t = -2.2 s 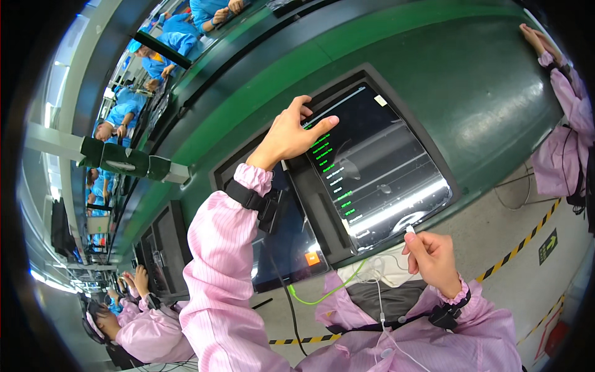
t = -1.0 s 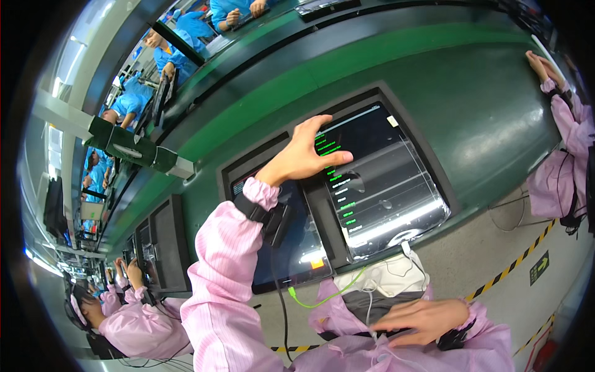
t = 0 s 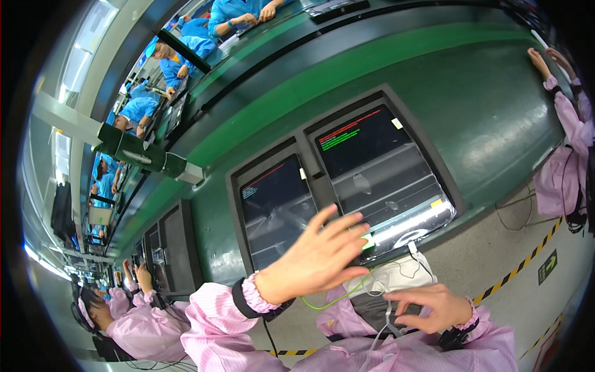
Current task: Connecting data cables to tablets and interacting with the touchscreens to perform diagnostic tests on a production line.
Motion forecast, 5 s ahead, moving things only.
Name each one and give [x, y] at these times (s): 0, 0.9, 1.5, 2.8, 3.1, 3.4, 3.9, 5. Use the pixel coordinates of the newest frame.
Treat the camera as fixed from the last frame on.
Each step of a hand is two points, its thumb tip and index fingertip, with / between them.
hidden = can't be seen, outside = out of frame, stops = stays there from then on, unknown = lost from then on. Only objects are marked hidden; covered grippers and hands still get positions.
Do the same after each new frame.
white earphone cable with plug: [413, 248] [414, 250] [413, 249] [417, 266] [366, 277] [308, 296] [304, 338] [421, 258]
green data cable: [331, 304] [331, 304] [331, 304] hidden [330, 303] [305, 292] [364, 302] [415, 247]
black two-slot foam tray: [324, 191] [324, 191] [324, 191] [324, 191] [324, 191] [324, 191] [324, 191] [333, 205]
black tablet: [281, 214] [281, 214] [281, 214] [281, 214] [281, 214] [281, 214] [281, 214] [296, 236]
left hand: [360, 271]/[364, 241] [348, 246]/[343, 208] [350, 244]/[335, 208] [385, 257]/[389, 230] [336, 286]/[334, 232] [295, 298]/[276, 247] [289, 298]/[273, 250] [355, 144]/[329, 120]
right hand: [400, 317]/[391, 304] [417, 259]/[420, 256] [413, 259]/[413, 259] [420, 270]/[415, 278] [365, 286]/[371, 282] [310, 308]/[324, 303] [314, 336]/[318, 331] [414, 264]/[430, 270]

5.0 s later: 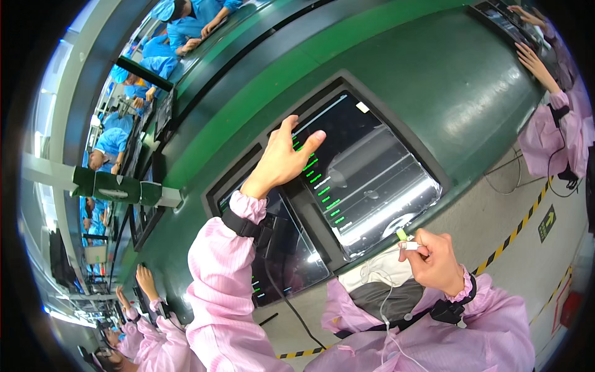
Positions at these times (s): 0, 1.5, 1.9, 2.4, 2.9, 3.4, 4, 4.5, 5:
white earphone cable with plug: [409, 246] [298, 298] [302, 296] stops
green data cable: [402, 235] [411, 243] stops
black tablet: [364, 175] [351, 174] stops
black tablet: [277, 244] [269, 233] stops
left hand: [320, 138]/[291, 118] [235, 203]/[218, 186] [239, 206]/[221, 186] [252, 228]/[226, 188] [252, 234]/[220, 191] [265, 281]/[230, 245] [263, 283]/[229, 247] [249, 250]/[225, 229] [248, 251]/[225, 230]
right hand: [405, 251]/[422, 255] [302, 307]/[323, 311] [307, 303]/[321, 308] [310, 297]/[319, 303] [349, 333]/[335, 329] [347, 315]/[335, 312] [348, 309]/[333, 303] [350, 288]/[344, 284] [319, 303]/[321, 298]

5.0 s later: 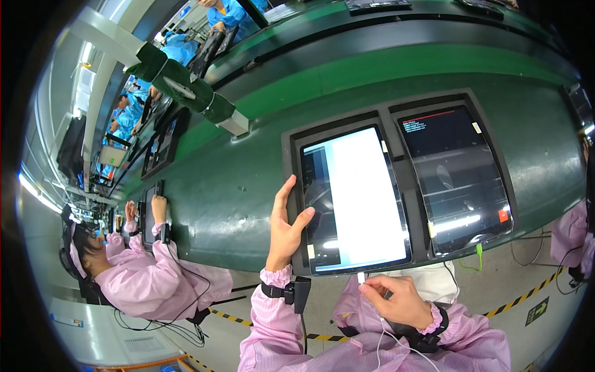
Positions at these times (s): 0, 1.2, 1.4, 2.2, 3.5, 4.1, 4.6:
white earphone cable with plug: [362, 278] [361, 279] [362, 278] [411, 280] [528, 202] [335, 251] [482, 192]
green data cable: [481, 260] [481, 260] [481, 260] [481, 260] [520, 205] [487, 227] [450, 247]
black two-slot foam tray: [407, 190] [407, 190] [407, 190] [407, 190] [401, 184] [227, 208] [227, 208]
black tablet: [456, 179] [456, 179] [456, 179] [456, 179] [455, 178] [261, 207] [261, 207]
black tablet: [354, 199] [354, 199] [354, 199] [354, 199] [350, 197] [205, 217] [205, 217]
left hand: [312, 211]/[294, 179] [313, 209]/[293, 180] [318, 234]/[294, 194] [337, 275]/[286, 220] [292, 236]/[269, 227] [168, 254]/[171, 255] [445, 121]/[431, 119]
right hand: [363, 291]/[366, 286] [363, 291]/[365, 291] [364, 290]/[366, 291] [406, 294]/[410, 300] [515, 207]/[514, 218] [344, 257]/[347, 250] [469, 195]/[469, 209]

